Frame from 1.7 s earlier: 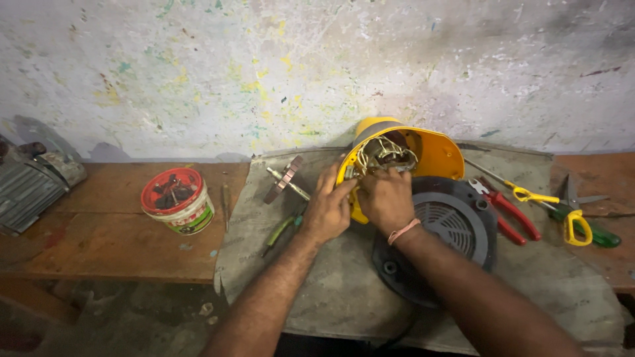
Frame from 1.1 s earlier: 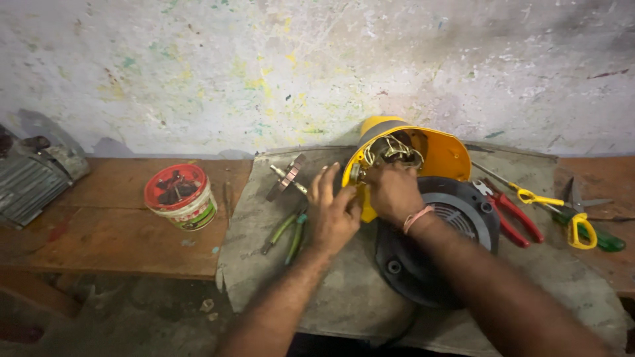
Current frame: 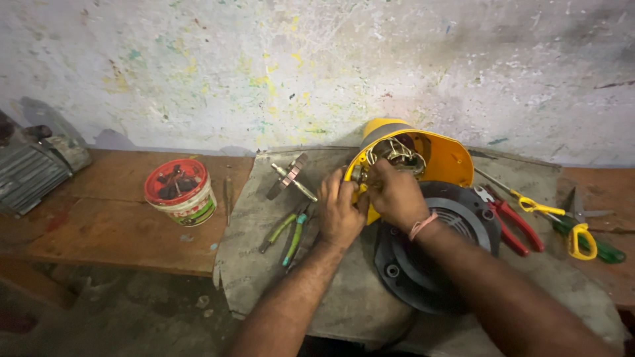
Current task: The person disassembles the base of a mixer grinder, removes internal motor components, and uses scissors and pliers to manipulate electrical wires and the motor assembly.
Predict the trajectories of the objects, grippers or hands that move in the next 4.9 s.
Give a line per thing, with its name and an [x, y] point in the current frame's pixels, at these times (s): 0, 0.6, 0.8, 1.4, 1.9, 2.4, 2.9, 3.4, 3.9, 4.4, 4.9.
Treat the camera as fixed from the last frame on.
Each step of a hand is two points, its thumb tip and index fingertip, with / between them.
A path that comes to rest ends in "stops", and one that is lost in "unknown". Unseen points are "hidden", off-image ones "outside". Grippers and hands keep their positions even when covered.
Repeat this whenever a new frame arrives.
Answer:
left hand: [366, 192]/[353, 185] [366, 192]/[355, 184] [366, 192]/[357, 184] [361, 190]/[355, 184] [365, 187]/[357, 183] [364, 191]/[357, 182] [369, 191]/[361, 185] [364, 187]/[361, 187] [371, 188]/[365, 184] [371, 187]/[369, 180] [366, 212]/[368, 185]
right hand: [369, 183]/[373, 175] [370, 189]/[371, 177] [374, 189]/[372, 177] [375, 189]/[372, 177] [371, 189]/[374, 179] [371, 188]/[378, 179] [375, 191]/[378, 180] [376, 190]/[378, 180] [374, 188]/[379, 176] [376, 189]/[381, 180] [381, 190]/[383, 177]

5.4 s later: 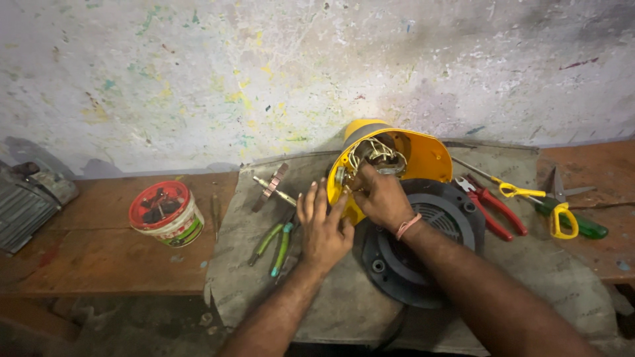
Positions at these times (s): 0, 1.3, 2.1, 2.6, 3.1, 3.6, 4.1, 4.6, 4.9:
left hand: [346, 220]/[345, 189] [350, 228]/[343, 185] [348, 209]/[346, 185] [342, 213]/[336, 185] [337, 216]/[329, 189] stops
right hand: [356, 193]/[357, 179] [355, 193]/[357, 180] [350, 194]/[349, 183] [351, 190]/[351, 184] [346, 180]/[353, 184] [350, 193]/[347, 186] [350, 195]/[350, 186] [353, 180]/[359, 177] [346, 198]/[343, 188]

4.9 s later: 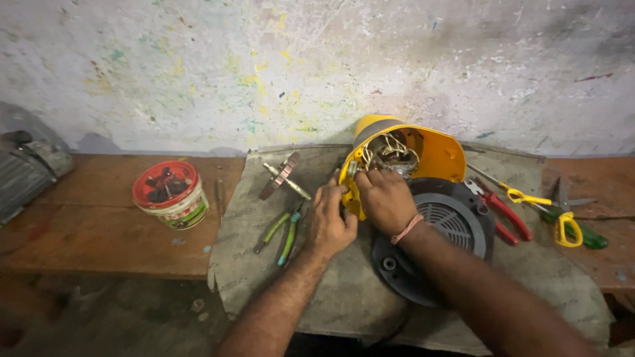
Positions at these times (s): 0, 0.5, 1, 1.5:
left hand: [347, 209]/[343, 186] [349, 210]/[345, 188] [349, 206]/[344, 184] [387, 256]/[374, 235]
right hand: [361, 192]/[359, 181] [366, 195]/[366, 182] [361, 180]/[365, 176] [499, 224]/[498, 220]

